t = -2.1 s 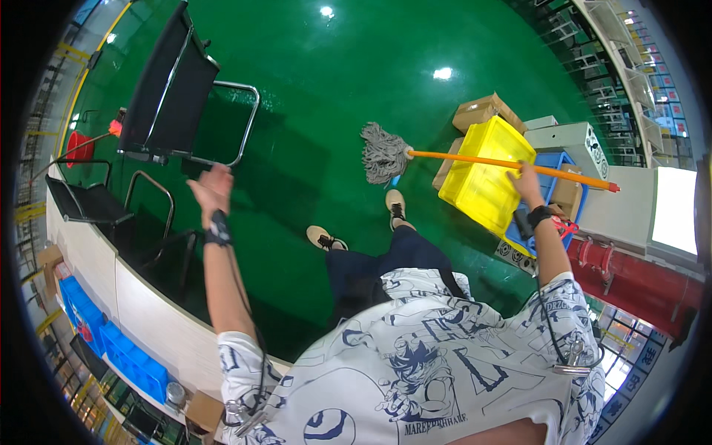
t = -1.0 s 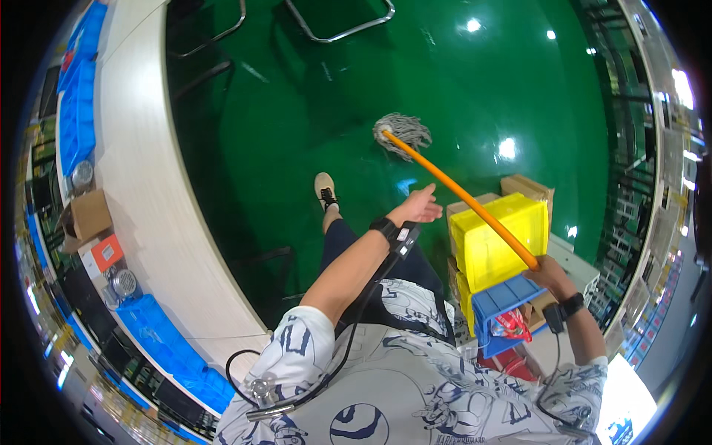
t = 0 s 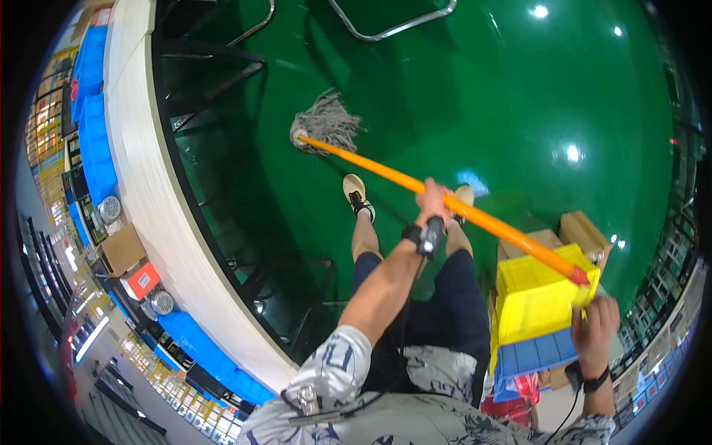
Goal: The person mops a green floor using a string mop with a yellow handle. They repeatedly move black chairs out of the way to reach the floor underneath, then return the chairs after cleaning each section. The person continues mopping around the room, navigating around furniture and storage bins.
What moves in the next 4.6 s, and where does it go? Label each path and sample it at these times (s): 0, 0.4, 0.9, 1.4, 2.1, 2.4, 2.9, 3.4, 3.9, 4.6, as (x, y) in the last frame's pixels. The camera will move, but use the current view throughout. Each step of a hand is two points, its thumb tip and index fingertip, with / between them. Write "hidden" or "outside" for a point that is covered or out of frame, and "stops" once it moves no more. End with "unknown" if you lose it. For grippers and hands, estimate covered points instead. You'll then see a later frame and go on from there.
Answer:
string mop with yellow handle: (373, 167) (303, 139) (242, 128) (409, 91) (243, 95) (242, 102) (364, 127) (239, 112) (252, 129) (308, 140)
left hand: (432, 177)/(436, 184) (372, 172)/(374, 183) (268, 134)/(272, 139) (516, 112)/(516, 122) (280, 92)/(284, 95) (252, 109)/(256, 111) (455, 138)/(465, 146) (264, 115)/(269, 117) (278, 139)/(283, 142) (366, 141)/(372, 146)
right hand: (569, 303)/(588, 296) (461, 275)/(480, 272) (326, 198)/(342, 194) (630, 207)/(635, 199) (371, 104)/(371, 103) (315, 108)/(317, 106) (585, 204)/(591, 198) (327, 135)/(341, 128) (337, 160)/(346, 153) (497, 175)/(503, 169)

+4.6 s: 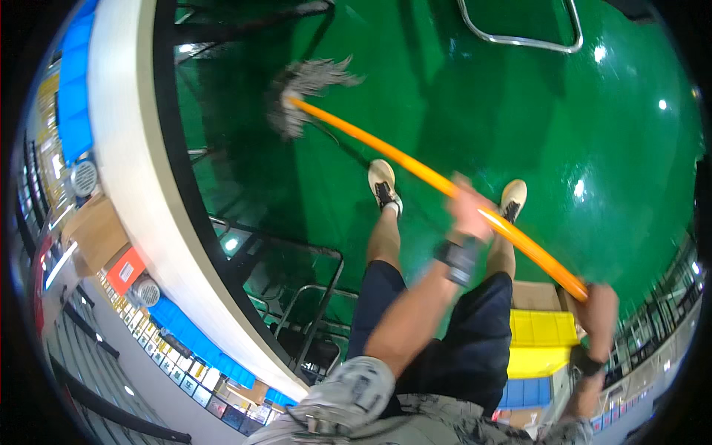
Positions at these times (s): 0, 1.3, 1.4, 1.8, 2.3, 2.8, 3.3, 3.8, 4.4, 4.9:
string mop with yellow handle: (384, 148) (419, 181) (362, 173) (253, 194) (464, 227) (364, 200) (260, 231) (474, 250) (267, 241) (368, 254)
left hand: (459, 179)/(467, 192) (516, 244)/(521, 254) (424, 218)/(434, 225) (282, 215)/(283, 221) (550, 305)/(549, 310) (427, 252)/(427, 259) (283, 249)/(286, 253) (553, 329)/(550, 331) (292, 265)/(294, 265) (428, 297)/(428, 300)
right hand: (577, 296)/(584, 293) (606, 345)/(607, 342) (544, 320)/(547, 317) (351, 317)/(352, 310) (592, 384)/(603, 381) (519, 337)/(524, 329) (352, 327)/(353, 323) (597, 391)/(602, 395) (348, 325)/(351, 326) (494, 354)/(500, 346)

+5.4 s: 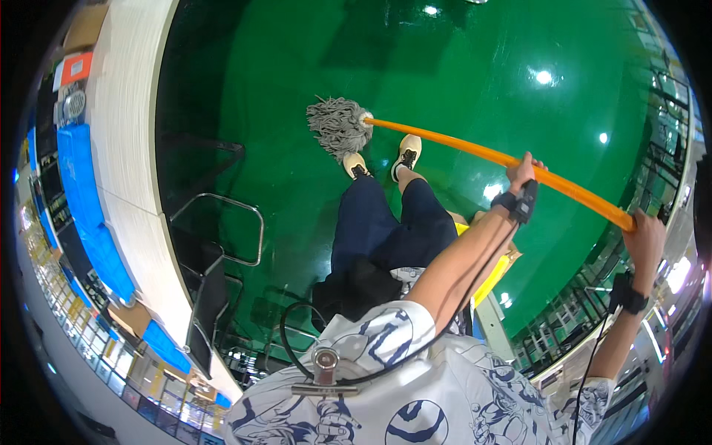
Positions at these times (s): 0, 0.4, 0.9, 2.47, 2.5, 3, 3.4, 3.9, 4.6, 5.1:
string mop with yellow handle: (445, 139) (327, 140) (317, 179) (463, 223) (462, 222) (438, 68) stops
left hand: (527, 152)/(529, 159) (370, 141)/(365, 134) (346, 165)/(345, 171) (403, 49)/(397, 56) (378, 34)/(373, 42) (235, 58)/(242, 67) outside unknown
right hand: (630, 223)/(637, 222) (470, 151)/(470, 150) (455, 191)/(460, 191) (466, 352)/(473, 351) (466, 351)/(473, 350) (497, 266)/(496, 270) (542, 43)/(546, 39) unknown

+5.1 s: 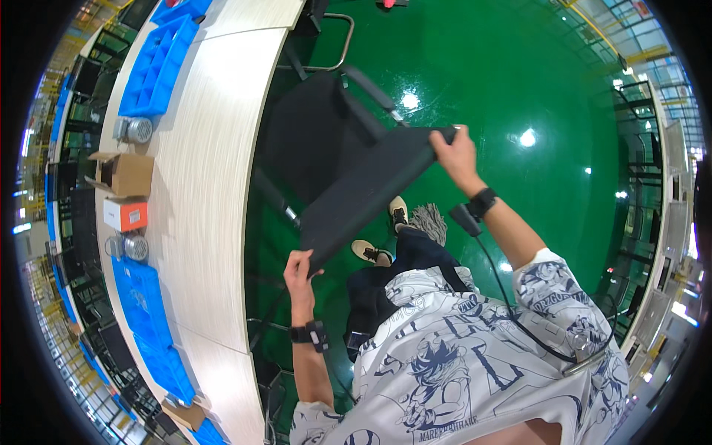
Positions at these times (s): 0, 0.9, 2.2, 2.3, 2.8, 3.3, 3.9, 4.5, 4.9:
string mop with yellow handle: (429, 222) hidden (432, 288) (435, 286) (388, 267) (361, 283) (367, 301) (340, 257) (347, 342)
black chair with chrome frame: (334, 156) (275, 145) (243, 133) stops
left hand: (306, 256)/(312, 257) (245, 217)/(244, 207) (304, 242)/(305, 247) (338, 249)/(337, 253) (396, 326)/(389, 329) (359, 338)/(355, 341) (363, 339)/(358, 346) (341, 295)/(338, 300) (347, 390)/(344, 391)
right hand: (434, 133)/(450, 133) (271, 55)/(297, 45) (457, 364)/(463, 362) (460, 357)/(463, 362) (388, 368)/(393, 375) (342, 392)/(344, 386) (332, 418)/(331, 426) (326, 383)/(326, 387) outside

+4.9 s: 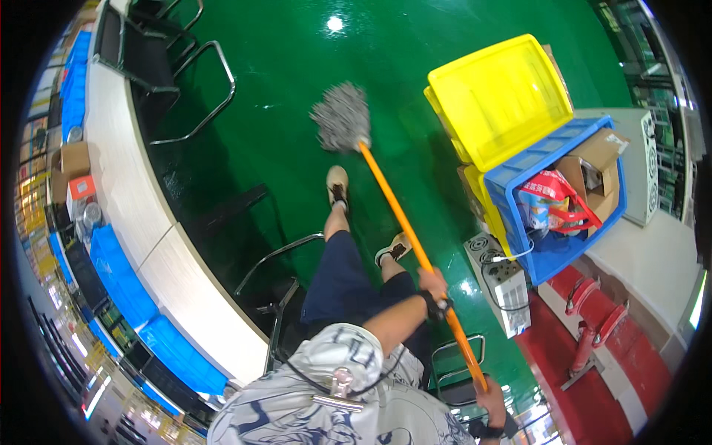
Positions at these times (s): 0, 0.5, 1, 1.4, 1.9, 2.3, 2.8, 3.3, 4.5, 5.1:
string mop with yellow handle: (392, 200) (341, 154) (320, 124) (435, 262) (401, 226) (288, 183) (421, 302) (445, 326) (486, 353) (477, 321)
left hand: (434, 266)/(432, 272) (394, 204)/(393, 217) (342, 155)/(337, 163) (462, 319)/(459, 322) (449, 285)/(450, 297) (305, 185)/(309, 194) (452, 319)/(439, 317) (471, 343)/(470, 346) (492, 375)/(489, 379) (467, 318)/(464, 314)
right hand: (476, 383)/(477, 388) (429, 328)/(436, 349) (371, 253)/(376, 265) (492, 398)/(493, 401) (476, 371)/(481, 376) (348, 300)/(362, 299) (494, 386)/(496, 381) (502, 409)/(504, 407) (504, 429)/(502, 428) (479, 365)/(473, 370)

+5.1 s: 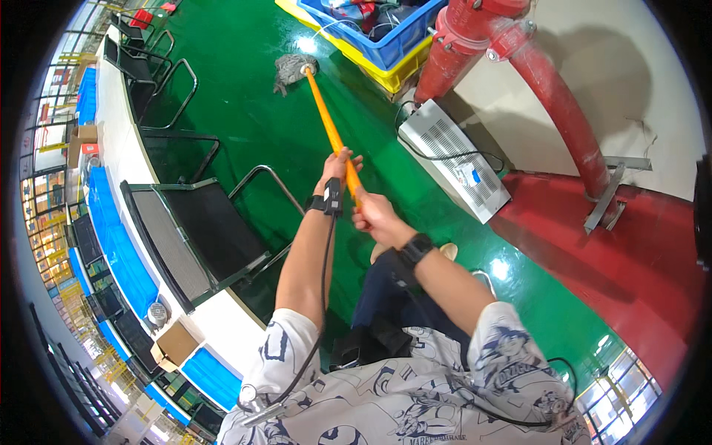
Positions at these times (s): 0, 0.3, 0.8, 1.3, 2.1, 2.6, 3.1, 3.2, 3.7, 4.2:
string mop with yellow handle: (326, 117) (349, 149) (483, 268) (415, 282) (485, 322) (488, 329) (535, 341) (537, 343) (541, 351) (544, 343)
black chair with chrome frame: (480, 350) (480, 350) (480, 350) (480, 350) (480, 350) (480, 350) (480, 350) (480, 350) (477, 344) (496, 339)
left hand: (347, 147)/(350, 150) (387, 183)/(387, 189) (510, 255)/(517, 261) (447, 254)/(450, 260) (480, 276)/(483, 275) (496, 284)/(498, 283) (501, 356)/(500, 350) (503, 384)/(500, 381) (534, 410)/(538, 405) (566, 384)/(567, 381)
right hand: (361, 189)/(358, 203) (429, 248)/(422, 260) (595, 357)/(599, 343) (552, 346)/(557, 330) (587, 345)/(593, 332) (596, 328)/(581, 325) (595, 308)/(583, 307) (594, 310)/(580, 311) (583, 324)/(570, 325) (580, 312)/(567, 315)

